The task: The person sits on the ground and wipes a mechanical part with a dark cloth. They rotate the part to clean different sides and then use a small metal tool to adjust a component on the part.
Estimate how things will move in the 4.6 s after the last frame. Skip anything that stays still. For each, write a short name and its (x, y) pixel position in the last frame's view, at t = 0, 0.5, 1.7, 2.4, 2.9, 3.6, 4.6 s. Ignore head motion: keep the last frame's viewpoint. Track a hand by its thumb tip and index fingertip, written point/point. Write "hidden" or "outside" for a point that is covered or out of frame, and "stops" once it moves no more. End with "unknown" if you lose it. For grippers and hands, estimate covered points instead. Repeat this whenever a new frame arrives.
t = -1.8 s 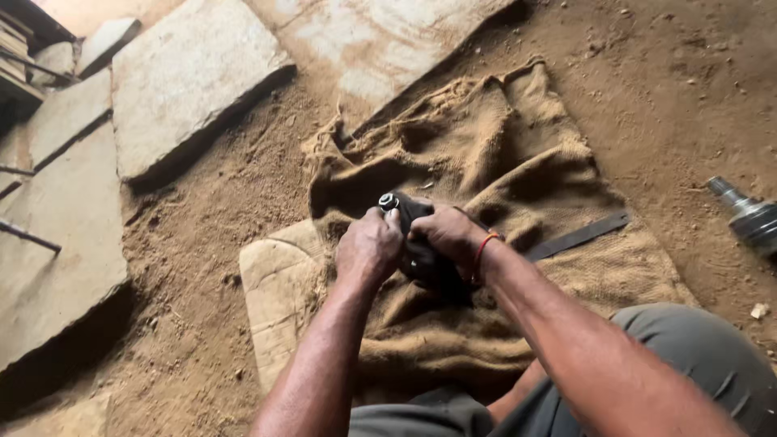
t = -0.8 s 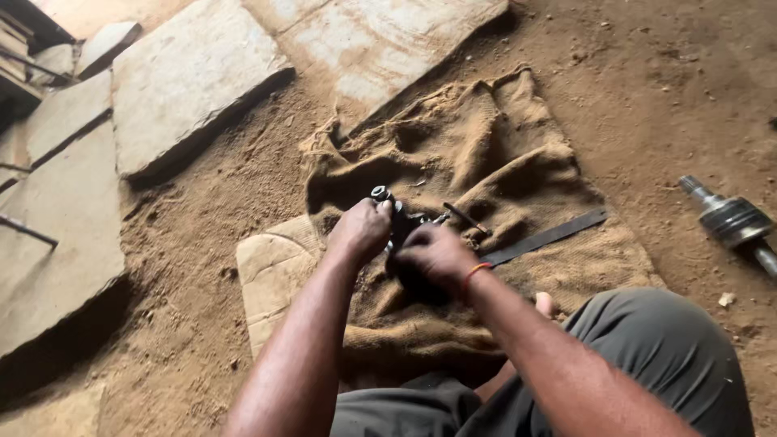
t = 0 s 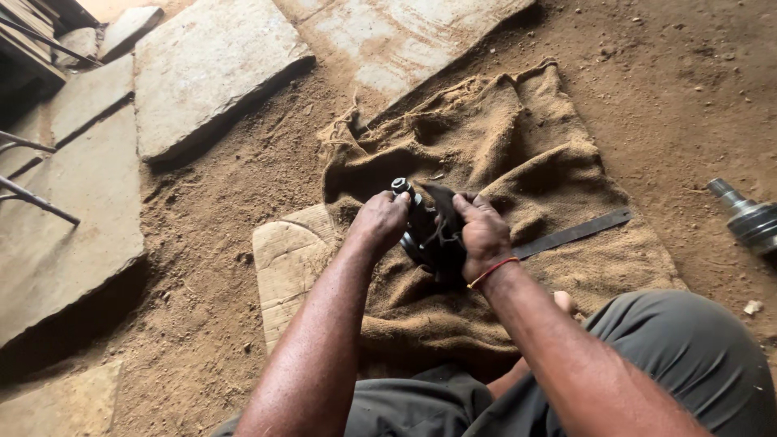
dark wiping cloth: (447, 221) (441, 251) (454, 204) (431, 206) (420, 196) (438, 220) (434, 238)
left hand: (403, 192)/(395, 204) (403, 192)/(393, 208) (398, 200)/(397, 213) (375, 178)/(386, 196) (408, 169)/(404, 192) (371, 189)/(378, 199) (383, 235)/(395, 244)
right hand: (457, 197)/(450, 195) (411, 243)/(407, 211) (441, 169)/(436, 154) (412, 182)/(417, 179) (415, 181)/(422, 173) (423, 217)/(425, 216) (420, 225)/(428, 219)

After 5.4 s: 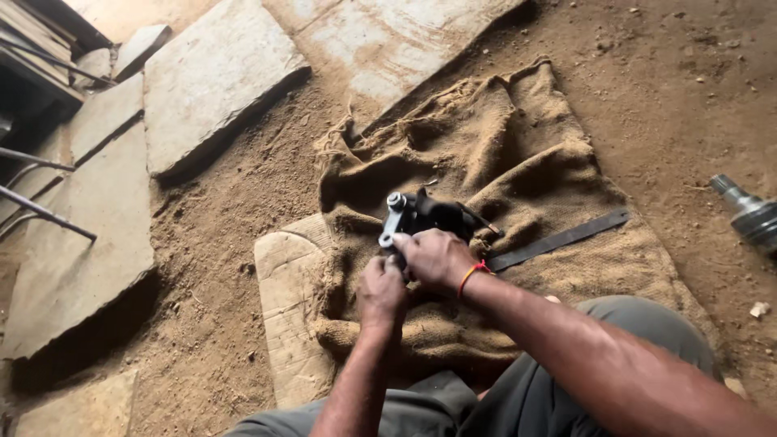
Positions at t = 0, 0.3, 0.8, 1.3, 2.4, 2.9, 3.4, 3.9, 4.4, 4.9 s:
black metal gearbox with lever arm: (410, 228) (404, 228) (409, 229) (415, 244) (411, 246) (408, 244) (411, 243) (402, 239) (403, 232) (414, 240)
dark wiping cloth: (439, 218) (438, 215) (434, 206) (509, 156) (419, 219) (412, 225) (409, 220) (437, 204) (468, 236) (441, 216)
left hand: (389, 262)/(396, 269) (402, 257)/(399, 271) (395, 194)/(383, 201) (380, 202)/(373, 209) (388, 201)/(380, 206) (386, 201)/(380, 209) (386, 203)/(381, 205) (385, 198)/(383, 208) (387, 197)/(386, 209) (385, 194)/(388, 200)
right hand: (399, 237)/(411, 263) (395, 242)/(405, 251) (402, 229)/(410, 236) (498, 132)/(496, 146) (405, 205)/(407, 201) (404, 205)/(395, 206) (401, 203)/(399, 185) (405, 207)/(393, 181) (405, 240)/(405, 199) (428, 184)/(432, 173)

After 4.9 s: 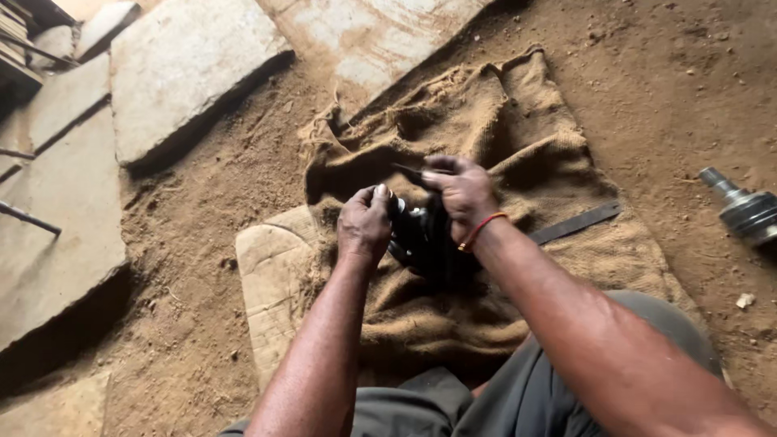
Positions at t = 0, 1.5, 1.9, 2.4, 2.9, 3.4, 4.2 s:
black metal gearbox with lever arm: (413, 233) (412, 236) (404, 237) (404, 242) (410, 234) (408, 233) (434, 251)
dark wiping cloth: (439, 209) (429, 230) (434, 240) (437, 247) (436, 234) (433, 208) (460, 223)
left hand: (383, 187)/(386, 192) (374, 210)/(379, 217) (368, 219)/(380, 220) (390, 245)/(392, 235) (402, 253)/(405, 253) (416, 250)/(409, 270) (407, 199)/(393, 206)
right hand: (427, 176)/(430, 165) (409, 205)/(401, 201) (403, 224)/(398, 187) (398, 223)/(387, 189) (413, 222)/(427, 189) (412, 233)/(418, 239) (488, 207)/(489, 223)

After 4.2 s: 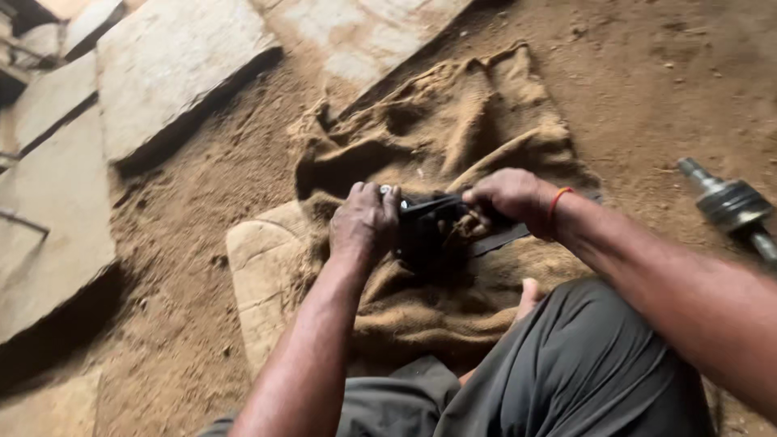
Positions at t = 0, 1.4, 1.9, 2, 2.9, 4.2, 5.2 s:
black metal gearbox with lever arm: (419, 237) (411, 220) (420, 224) (425, 224) (413, 227) (415, 224) (407, 229)
dark wiping cloth: (443, 211) (400, 132) (463, 175) (462, 180) (422, 212) (405, 181) (404, 182)
left hand: (393, 187)/(379, 195) (407, 235)/(424, 237) (385, 176)/(386, 187) (395, 178)/(387, 187) (395, 168)/(378, 170) (385, 174)/(380, 180) (394, 174)/(373, 173)
right hand: (470, 195)/(470, 210) (386, 47)/(386, 54) (469, 125)/(475, 129) (482, 182)/(502, 162) (426, 206)/(404, 189) (407, 173)/(398, 167) (405, 174)/(406, 175)

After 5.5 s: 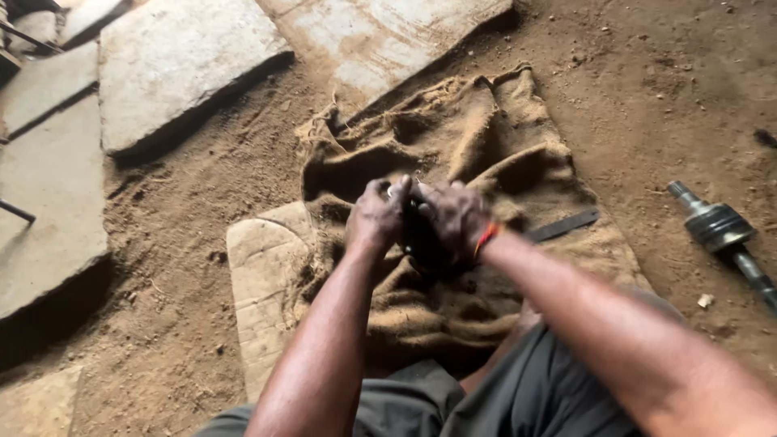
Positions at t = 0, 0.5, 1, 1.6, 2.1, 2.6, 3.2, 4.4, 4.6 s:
black metal gearbox with lever arm: (419, 237) (415, 220) (422, 216) (429, 218) (418, 222) (400, 250) (380, 265) (394, 259) (393, 234)
dark wiping cloth: (422, 216) (427, 210) (439, 252) (453, 225) (427, 203) (421, 191) (381, 255) (430, 227) (440, 224)
left hand: (406, 180)/(381, 184) (406, 153)/(395, 177) (405, 154)/(394, 168) (403, 161)/(389, 169) (401, 172)/(393, 186) (357, 230)/(362, 241) (336, 260)/(340, 258) (369, 266)/(349, 259) (373, 276)/(355, 254)
right hand: (430, 215)/(425, 194) (415, 216)/(420, 178) (443, 245)/(438, 248) (426, 260)/(421, 244) (436, 217)/(428, 191) (435, 218)/(413, 207) (409, 259)/(385, 233) (429, 230)/(428, 226) (435, 219)/(423, 216)

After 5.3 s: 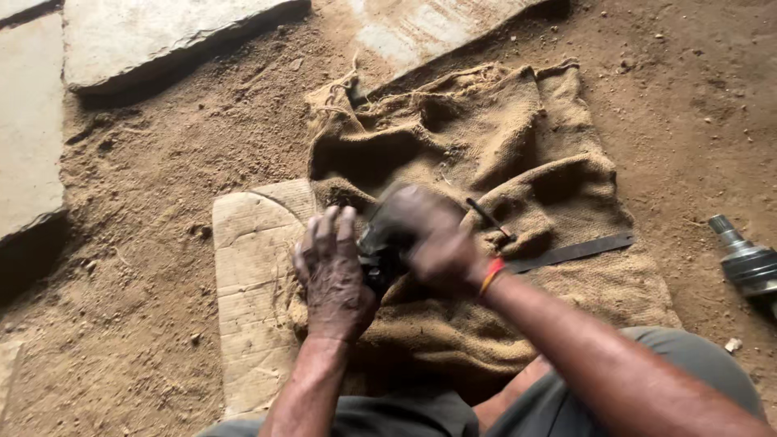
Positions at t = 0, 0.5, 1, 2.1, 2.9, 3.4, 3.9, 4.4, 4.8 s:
black metal gearbox with lever arm: (379, 252) (380, 243) (390, 242) (391, 231) (387, 208) (376, 218) (382, 212) (399, 205) (394, 200)
dark wiping cloth: (391, 221) (410, 192) (433, 184) (429, 245) (442, 160) (395, 211) (405, 205) (406, 146) (385, 244)
left hand: (389, 264)/(349, 212) (387, 262)/(323, 206) (399, 285)/(324, 204) (398, 253)/(359, 215) (423, 246)/(363, 198) (424, 255)/(361, 202) (416, 254)/(366, 192) (421, 250)/(375, 189) (404, 223)/(375, 185)
right hand: (414, 243)/(383, 210) (424, 211)/(409, 188) (445, 183)/(427, 169) (416, 238)/(416, 217) (439, 163)/(433, 147) (400, 251)/(378, 203) (430, 218)/(403, 167) (414, 152)/(383, 126) (386, 291)/(359, 262)

